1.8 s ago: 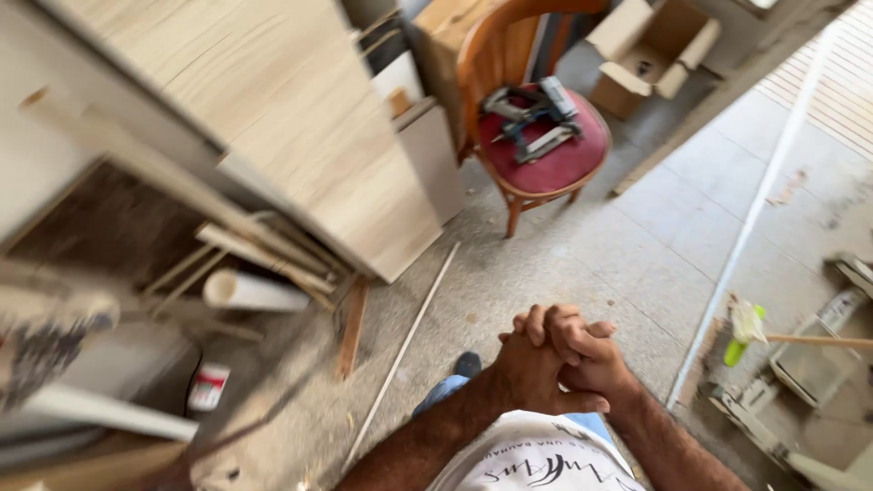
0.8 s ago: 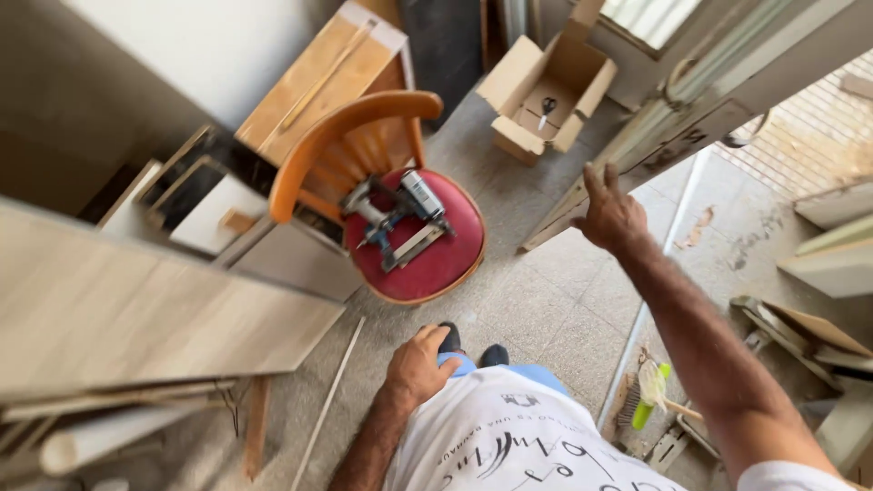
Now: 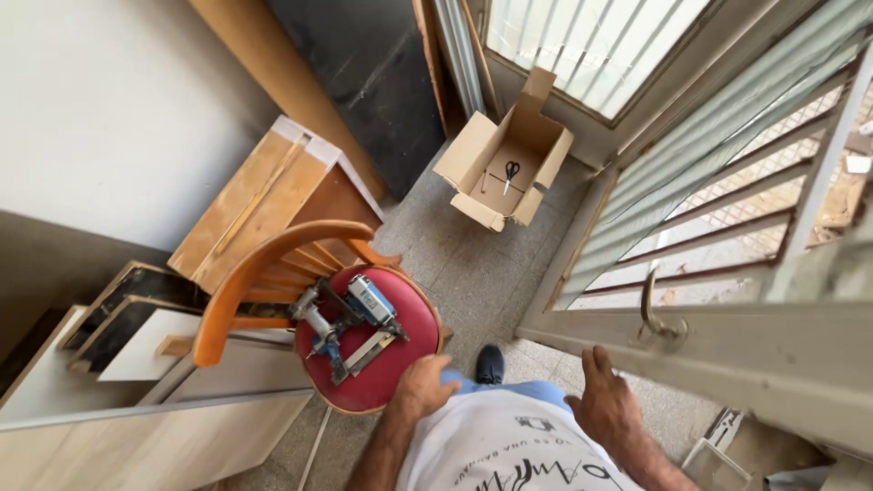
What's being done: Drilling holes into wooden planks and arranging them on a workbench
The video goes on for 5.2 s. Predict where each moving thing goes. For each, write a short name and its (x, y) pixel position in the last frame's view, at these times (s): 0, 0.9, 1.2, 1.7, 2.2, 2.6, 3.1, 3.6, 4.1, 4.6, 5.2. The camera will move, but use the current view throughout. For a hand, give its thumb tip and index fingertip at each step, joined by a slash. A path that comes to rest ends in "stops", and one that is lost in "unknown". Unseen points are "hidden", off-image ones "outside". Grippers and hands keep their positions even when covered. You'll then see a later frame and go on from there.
glass-paned door with bars: (709, 225) (727, 168) (716, 259) (716, 259) (716, 259) (716, 259) hidden hidden hidden hidden hidden
long round wooden dowel: (477, 55) (477, 55) (477, 55) (477, 55) (477, 55) outside outside (553, 22) (565, 51) (607, 76) (624, 76)
taped bundle of aluminium profiles: (458, 57) (458, 57) (458, 57) (458, 57) (458, 57) (458, 57) (458, 57) outside outside outside outside
left hand: (459, 383)/(447, 357) (448, 225)/(439, 207) (444, 215)/(432, 203) (458, 200)/(446, 191) (415, 138)/(408, 130) (394, 89)/(384, 85) outside outside outside outside outside
right hand: (564, 401)/(589, 350) (606, 317)/(614, 314) (586, 270)/(592, 265) (584, 188)/(590, 187) (497, 69)/(499, 59) outside outside outside outside outside outside

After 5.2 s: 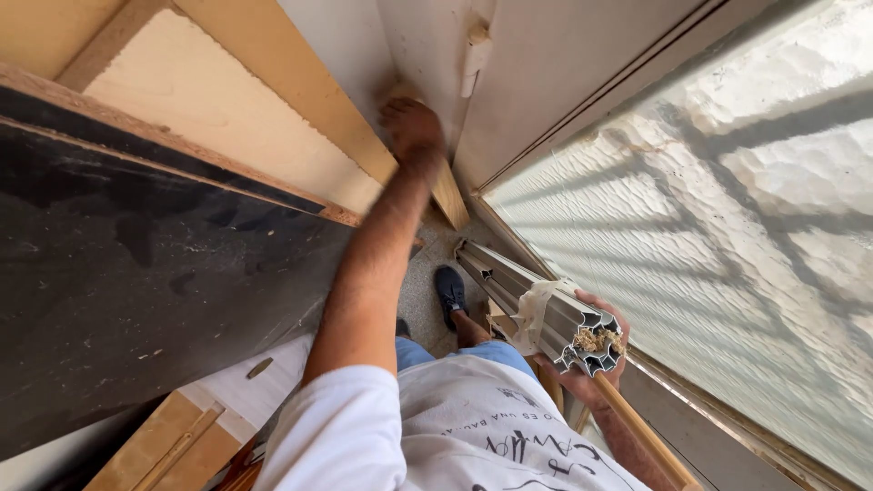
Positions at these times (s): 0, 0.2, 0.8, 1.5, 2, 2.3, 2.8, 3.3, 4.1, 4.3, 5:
long round wooden dowel: (607, 391) (610, 380) (612, 401) (614, 387) (556, 246) (508, 170) (481, 128) (453, 79) (436, 185) stops
taped bundle of aluminium profiles: (543, 311) (544, 305) (553, 324) (554, 313) (518, 226) (486, 176) (467, 154) (444, 93) (455, 137) stops
wide pale wooden plank: (434, 170) (456, 187) (488, 253) (475, 247) (422, 276) (387, 314) (380, 324) (373, 337) (340, 369) (337, 368) (321, 374)
left hand: (414, 112)/(391, 99) (457, 163)/(454, 158) (501, 289)/(490, 270) (483, 273)/(469, 259) (426, 301)/(409, 289) (400, 324)/(378, 326) (396, 336)/(376, 332) (389, 349)/(372, 344) (348, 396)/(334, 366) (274, 423)/(255, 405) (249, 441)/(210, 429)
right hand: (542, 364)/(598, 306) (529, 348)/(595, 292) (531, 358)/(597, 299) (526, 350)/(592, 289) (478, 269)/(530, 202) (433, 219)/(469, 147) (396, 181)/(442, 111) (373, 78)/(422, 11) (370, 367)/(346, 344) (369, 386)/(362, 355) (352, 400)/(341, 369)

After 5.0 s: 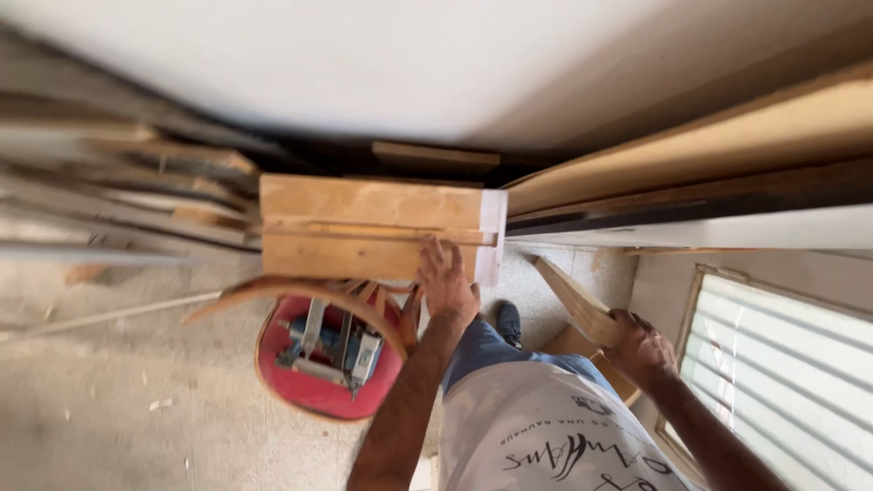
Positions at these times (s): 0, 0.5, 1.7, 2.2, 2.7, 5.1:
wide pale wooden plank: (578, 300) (575, 324) (543, 276) (569, 251) hidden hidden
left hand: (475, 288)/(453, 246) (459, 392)/(442, 378) outside outside outside outside
right hand: (602, 348)/(611, 317) (594, 358)/(599, 325) (599, 258)/(596, 238) (614, 231)/(616, 218) (464, 387)/(461, 381) (190, 454)/(187, 454)

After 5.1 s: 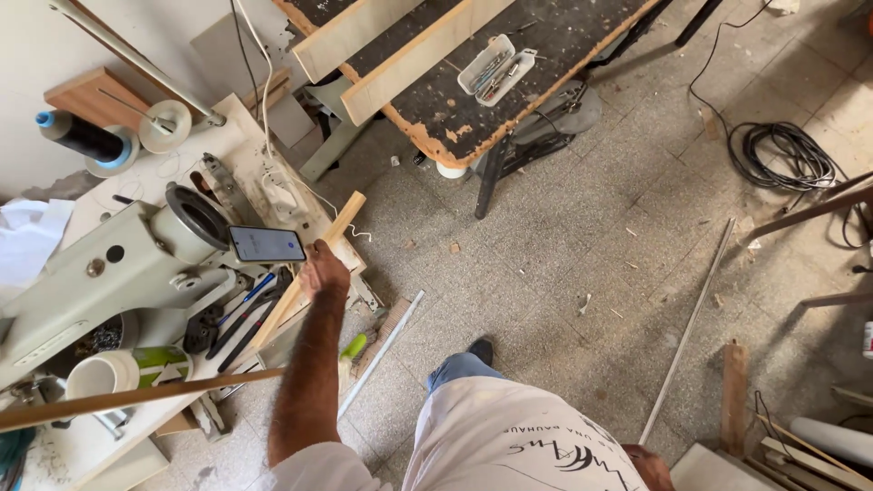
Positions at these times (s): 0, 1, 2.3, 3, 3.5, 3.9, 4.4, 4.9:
short narrow wooden strip: (310, 269) (364, 212) (604, 105) outside outside outside outside outside
left hand: (331, 267)/(320, 246) (364, 234)/(361, 227) (557, 132)/(546, 133) outside/(724, 0) outside outside outside outside
right hand: (612, 472)/(605, 449) (608, 429)/(604, 422) (743, 317)/(742, 318) (780, 258)/(772, 266) (867, 156)/(856, 164) outside outside outside

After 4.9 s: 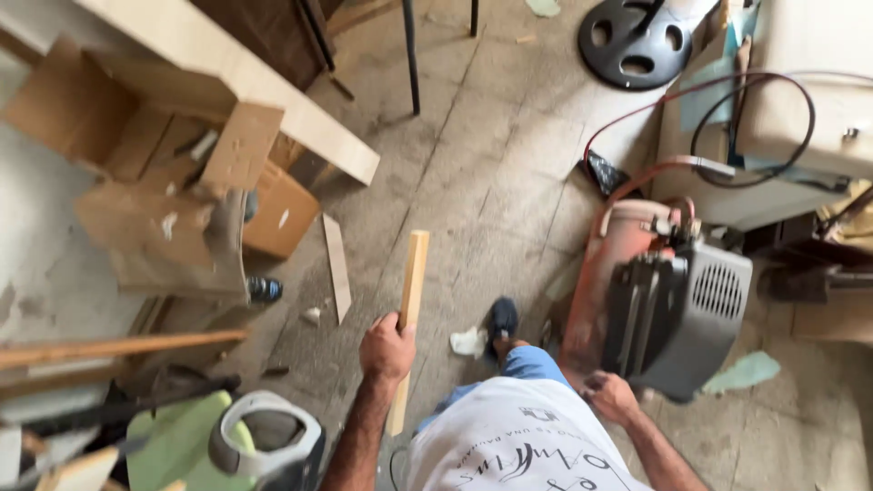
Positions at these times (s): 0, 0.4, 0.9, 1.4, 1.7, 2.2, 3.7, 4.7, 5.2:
short narrow wooden strip: (408, 331) (412, 229) (417, 57) (383, 210) (412, 324) outside outside outside outside
left hand: (410, 327)/(399, 330) (416, 225)/(407, 224) (422, 67)/(415, 66) (388, 206)/(393, 215) (411, 325)/(416, 324) outside outside outside outside
right hand: (580, 391)/(583, 390) (599, 232)/(600, 231) (581, 193)/(578, 198) (533, 138)/(527, 136) (454, 214)/(447, 215) outside outside outside outside

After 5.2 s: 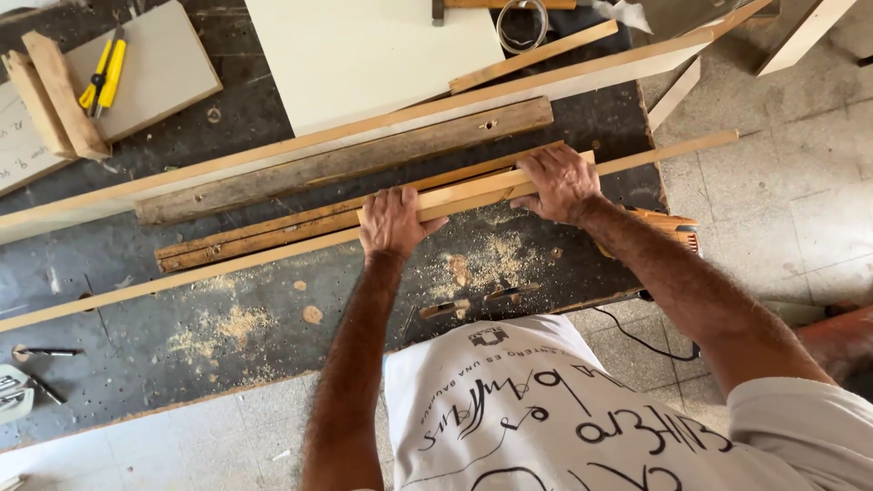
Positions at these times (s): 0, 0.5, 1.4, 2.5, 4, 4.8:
short narrow wooden strip: (477, 190) (474, 189) (477, 187) (475, 191) (479, 189) (431, 272)
left hand: (446, 217)/(408, 202) (446, 218)/(407, 197) (447, 220)/(409, 198) (447, 218)/(409, 199) (449, 221)/(413, 197) (391, 295)/(376, 284)
right hand: (507, 207)/(519, 164) (515, 182)/(519, 165) (519, 173)/(519, 166) (505, 205)/(517, 165) (505, 204)/(516, 166) (472, 270)/(469, 254)

